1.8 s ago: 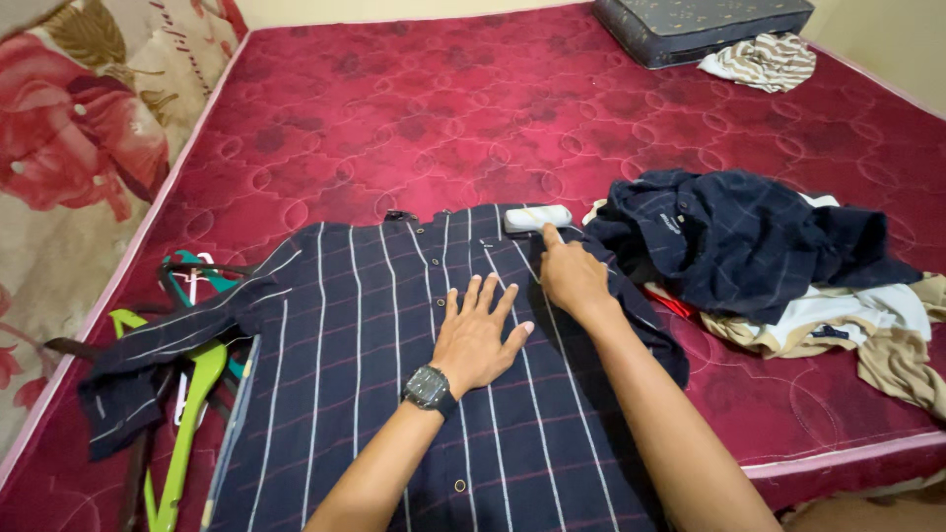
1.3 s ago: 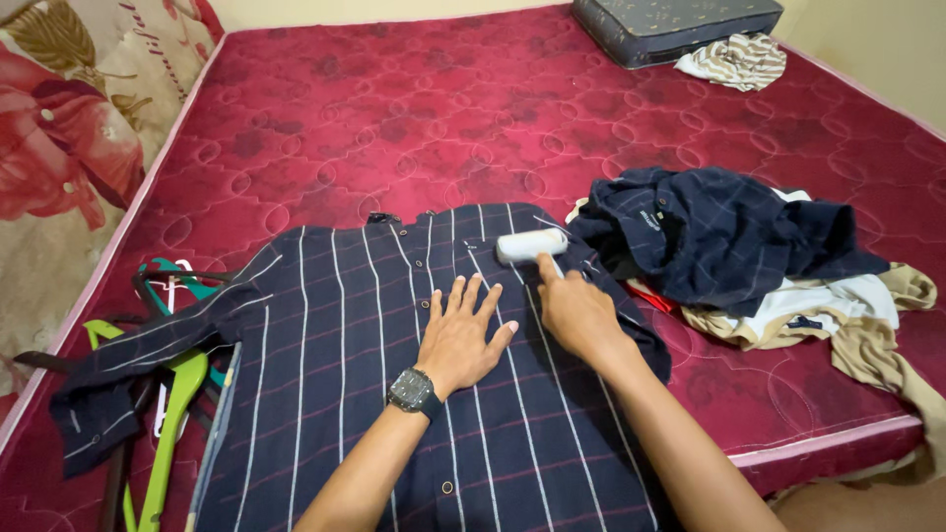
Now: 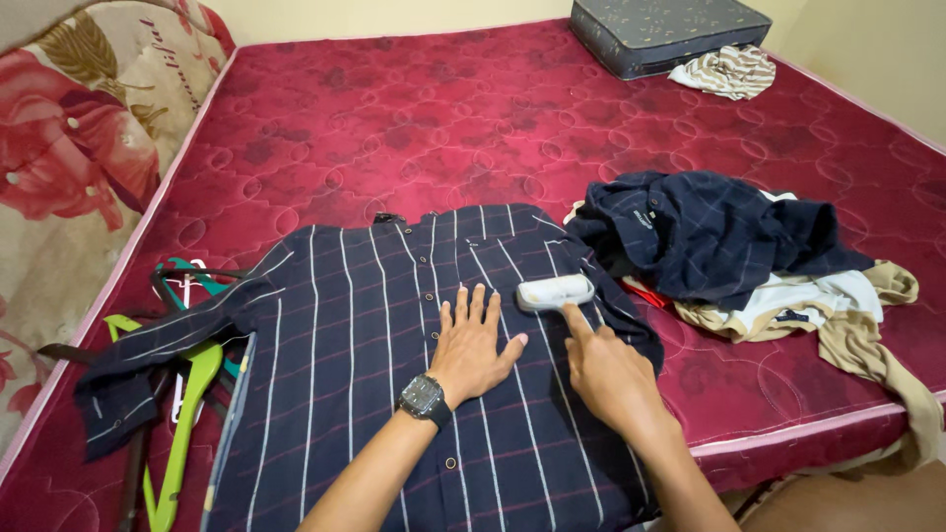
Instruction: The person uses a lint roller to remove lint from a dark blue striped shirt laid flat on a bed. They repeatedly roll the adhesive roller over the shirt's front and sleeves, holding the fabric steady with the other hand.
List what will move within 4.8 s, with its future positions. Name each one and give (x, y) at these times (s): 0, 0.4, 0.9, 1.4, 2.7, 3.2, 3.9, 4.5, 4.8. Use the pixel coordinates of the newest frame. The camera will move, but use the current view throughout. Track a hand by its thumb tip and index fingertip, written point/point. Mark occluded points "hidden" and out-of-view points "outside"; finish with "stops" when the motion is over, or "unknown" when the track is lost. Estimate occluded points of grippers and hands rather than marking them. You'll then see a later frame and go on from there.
white lint roller: (557, 294) (544, 268) (567, 316) (555, 279) (566, 311) (562, 300) (557, 303) (541, 281) (530, 268)
left hand: (522, 339)/(491, 291) (529, 349)/(496, 294) (529, 350)/(495, 297) (529, 369)/(498, 314) stops
right hand: (572, 343)/(573, 304) (559, 312)/(560, 276) (577, 371)/(582, 329) (564, 319)/(568, 289) (576, 360)/(580, 323) (577, 337)/(576, 307) (576, 345)/(573, 310) (553, 316)/(553, 289) (535, 302)/(539, 273)

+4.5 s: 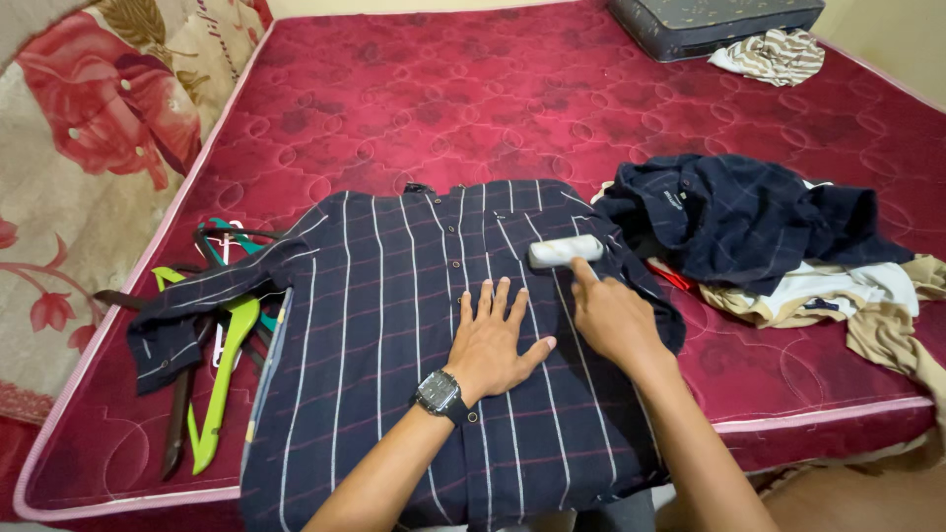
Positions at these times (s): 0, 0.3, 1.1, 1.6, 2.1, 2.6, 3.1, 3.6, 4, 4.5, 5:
white lint roller: (568, 253) (558, 240) (549, 257) (533, 226) (549, 281) (519, 235) (531, 273) (523, 258) (508, 237) (516, 267) (516, 271)
left hand: (551, 342)/(520, 287) (551, 344)/(520, 287) (545, 340)/(502, 288) (546, 337)/(501, 286) (531, 337)/(497, 288) (531, 345)/(496, 290) (528, 355)/(492, 297) (523, 354)/(492, 295) stops
right hand: (578, 287)/(579, 262) (561, 273)/(566, 246) (561, 293)/(562, 266) (542, 258)/(542, 235) (564, 325)/(563, 291) (529, 269)/(529, 241) (543, 320)/(545, 285) (532, 299)/(534, 271) (515, 274)/(519, 248) (531, 312)/(532, 277) (532, 315)/(532, 279)

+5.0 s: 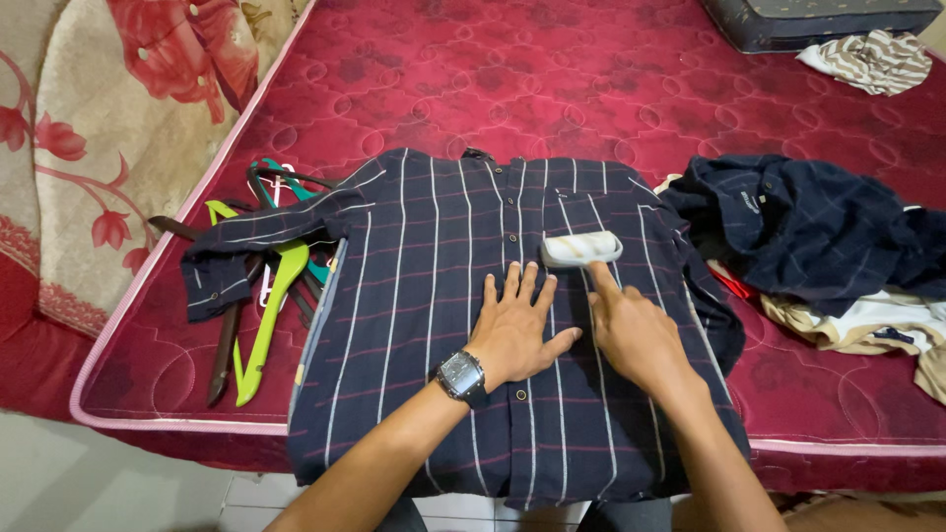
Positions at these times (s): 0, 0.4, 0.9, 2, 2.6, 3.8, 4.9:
white lint roller: (584, 251) (567, 213) (571, 231) (567, 218) (566, 258) (559, 258) (552, 237)
left hand: (575, 334)/(549, 274) (578, 334)/(550, 273) (576, 335)/(549, 274) (566, 341)/(543, 284) (559, 344)/(526, 281) stops
right hand: (595, 298)/(599, 262) (573, 251)/(577, 224) (580, 274)/(585, 243) (571, 258)/(577, 225) (577, 301)/(580, 264) (570, 306)/(574, 267) (563, 280)/(566, 251)

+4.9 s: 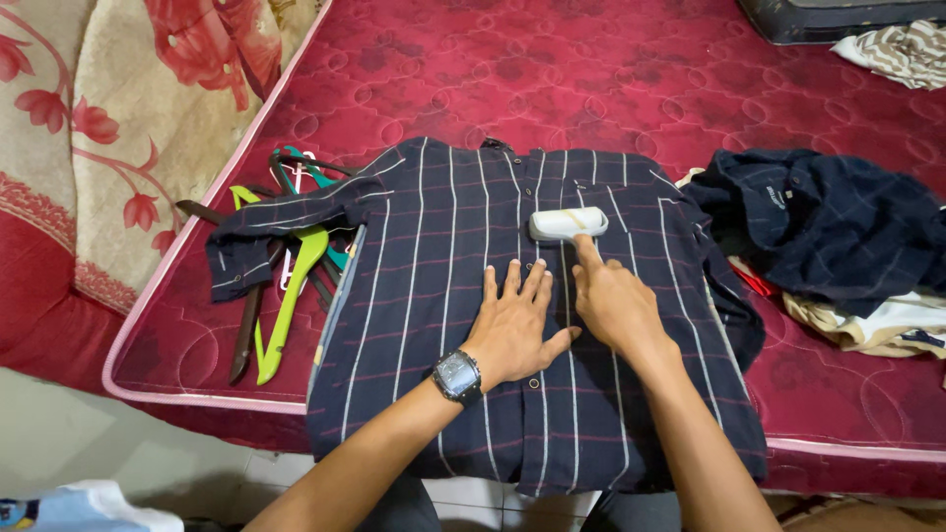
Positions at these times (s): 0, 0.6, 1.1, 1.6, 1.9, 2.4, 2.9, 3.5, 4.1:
white lint roller: (571, 226) (571, 227) (567, 215) (577, 249) (573, 237) (566, 216) (575, 241) (567, 218) (570, 237)
right hand: (580, 269)/(584, 240) (580, 270)/(584, 236) (572, 258)/(579, 227) (586, 294)/(591, 258) (581, 280)/(586, 243) (571, 257)/(579, 225) (582, 289)/(587, 255) (569, 261)/(577, 231) (577, 284)/(583, 255)

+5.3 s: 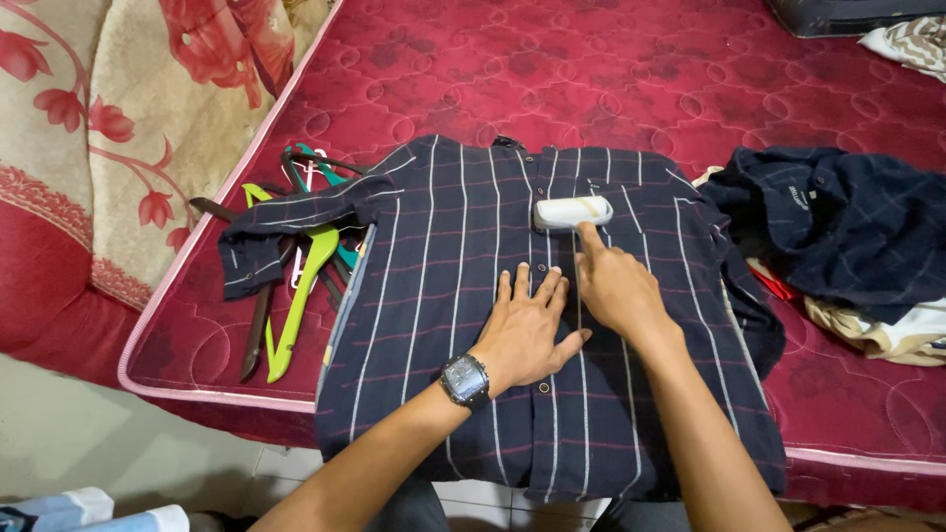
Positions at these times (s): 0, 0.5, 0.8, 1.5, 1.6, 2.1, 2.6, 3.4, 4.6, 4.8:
white lint roller: (573, 214) (577, 229) (584, 248) (574, 223) (574, 230) (585, 279) (567, 237) (576, 281) stops
left hand: (584, 335)/(558, 277) (582, 337)/(558, 276) (582, 336)/(559, 275) (573, 338)/(557, 288) (570, 341)/(556, 291) (565, 369)/(549, 309) stops
right hand: (581, 256)/(586, 224) (583, 276)/(590, 243) (589, 298)/(595, 264) (581, 269)/(586, 234) (580, 276)/(586, 240) (591, 336)/(597, 296) (579, 277)/(582, 247) (586, 334)/(592, 294) (586, 318)/(592, 284) (587, 325)/(591, 290)

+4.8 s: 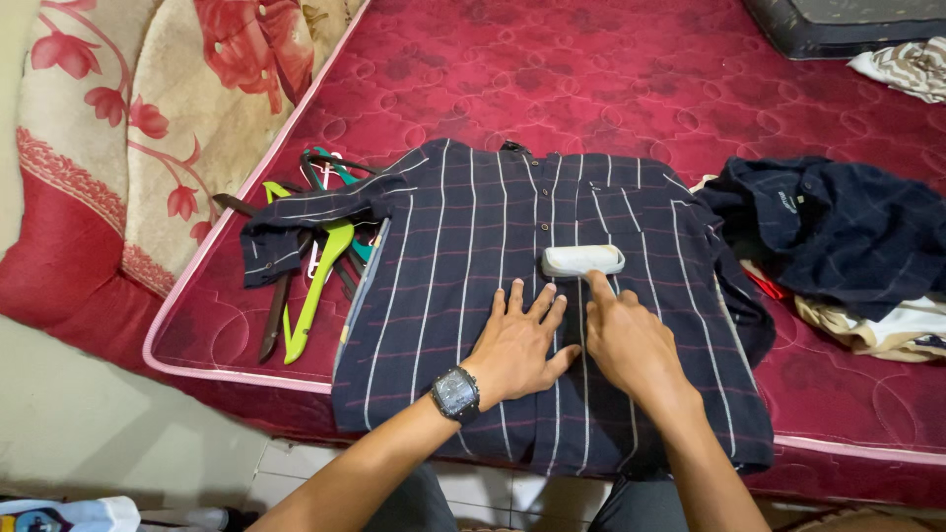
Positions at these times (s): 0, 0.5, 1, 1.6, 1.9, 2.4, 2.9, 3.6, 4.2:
white lint roller: (584, 262) (572, 218) (575, 231) (581, 254) (574, 230) (575, 228) (582, 262) (575, 226) (589, 274)
right hand: (594, 308)/(598, 276) (579, 257)/(584, 229) (583, 272)/(589, 243) (589, 297)/(595, 266) (583, 272)/(588, 242) (578, 272)/(587, 239) (592, 308)/(597, 275) (579, 272)/(588, 239) (597, 329)/(605, 286)

